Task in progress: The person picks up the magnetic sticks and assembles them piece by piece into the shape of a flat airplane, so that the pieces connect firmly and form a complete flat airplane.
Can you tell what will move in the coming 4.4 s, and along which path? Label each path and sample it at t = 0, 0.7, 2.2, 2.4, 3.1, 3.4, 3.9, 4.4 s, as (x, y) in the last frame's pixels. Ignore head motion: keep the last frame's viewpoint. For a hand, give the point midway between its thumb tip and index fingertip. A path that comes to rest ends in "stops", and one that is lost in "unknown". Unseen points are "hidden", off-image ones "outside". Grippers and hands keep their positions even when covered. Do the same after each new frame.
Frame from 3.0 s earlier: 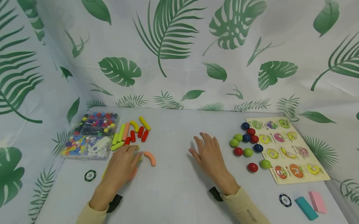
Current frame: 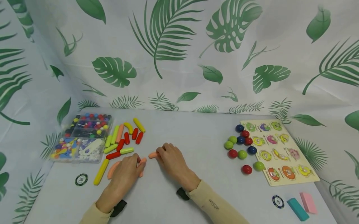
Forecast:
left hand: (149, 164) (152, 163) (151, 163) (152, 162) (152, 160) (148, 155) (143, 141) (151, 142)
right hand: (163, 156) (162, 156) (163, 155) (161, 155) (158, 152) (163, 151) (179, 151) (190, 150)

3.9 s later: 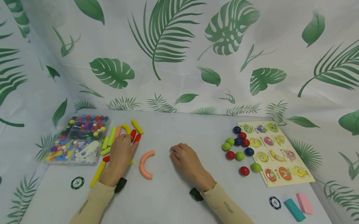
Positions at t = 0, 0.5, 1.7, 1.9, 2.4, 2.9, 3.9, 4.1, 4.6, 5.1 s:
short red magnetic stick: (137, 139) (143, 140) (168, 158) (168, 157) (165, 153) (161, 152) (167, 149) (167, 151) (164, 153) (162, 154)
left hand: (141, 143) (149, 143) (160, 156) (157, 156) stops
right hand: (177, 153) (188, 151) (180, 156) (176, 158) (172, 154) (169, 153) (172, 151) (173, 152) (170, 153) (170, 154)

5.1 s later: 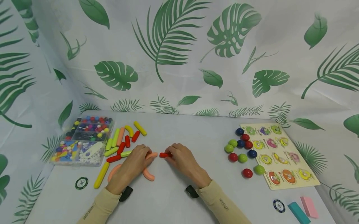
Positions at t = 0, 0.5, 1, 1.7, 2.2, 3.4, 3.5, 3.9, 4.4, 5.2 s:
short red magnetic stick: (127, 141) (127, 141) (127, 141) (128, 140) (131, 139) (166, 166) (166, 166) (165, 166) (166, 167) (163, 173)
left hand: (159, 157) (159, 157) (154, 150) (135, 144) (137, 141) (170, 168) (169, 169) (162, 176) (162, 174) (162, 173)
right hand: (172, 156) (170, 155) (171, 153) (184, 154) (185, 154) (183, 158) (181, 159) (176, 163) (173, 169) (171, 175)

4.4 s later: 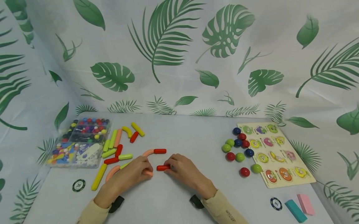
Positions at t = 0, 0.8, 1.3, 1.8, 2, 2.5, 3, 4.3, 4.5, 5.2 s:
red magnetic ball: (245, 172) (245, 172) (245, 172) (245, 172) (245, 172) (245, 172) hidden (222, 166) (206, 161) (173, 150)
left hand: (159, 174) (159, 173) (159, 173) (159, 173) (159, 173) (159, 173) (159, 174) (159, 157) (161, 154) (163, 151)
right hand: (170, 169) (169, 175) (168, 175) (169, 174) (174, 169) (202, 159) (236, 161) (225, 165) (209, 161) (178, 151)

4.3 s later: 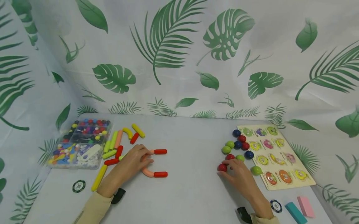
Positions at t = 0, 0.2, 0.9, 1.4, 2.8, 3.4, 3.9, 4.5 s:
red magnetic ball: (222, 168) (206, 163) (174, 152) stops
green magnetic ball: (256, 170) (256, 170) (256, 170) (256, 170) (257, 170) (253, 171) (232, 168) (183, 171)
left hand: (159, 159) (161, 155) (164, 153) (164, 153) (164, 171) (164, 175) stops
right hand: (225, 167) (209, 162) (178, 152) (176, 152) (258, 166) (258, 170) (236, 167) (188, 171)

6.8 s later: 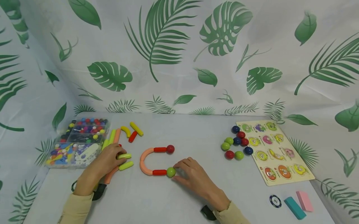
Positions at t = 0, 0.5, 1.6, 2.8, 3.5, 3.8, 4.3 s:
short lime-green magnetic stick: (125, 156) (127, 156) (133, 151) (183, 163) (182, 165) (182, 164) (182, 161)
left hand: (134, 157) (136, 156) (138, 152) (186, 165) (180, 156) (172, 152) (171, 151)
right hand: (179, 173) (180, 173) (182, 172) (199, 166) (196, 165) (190, 164) (187, 162)

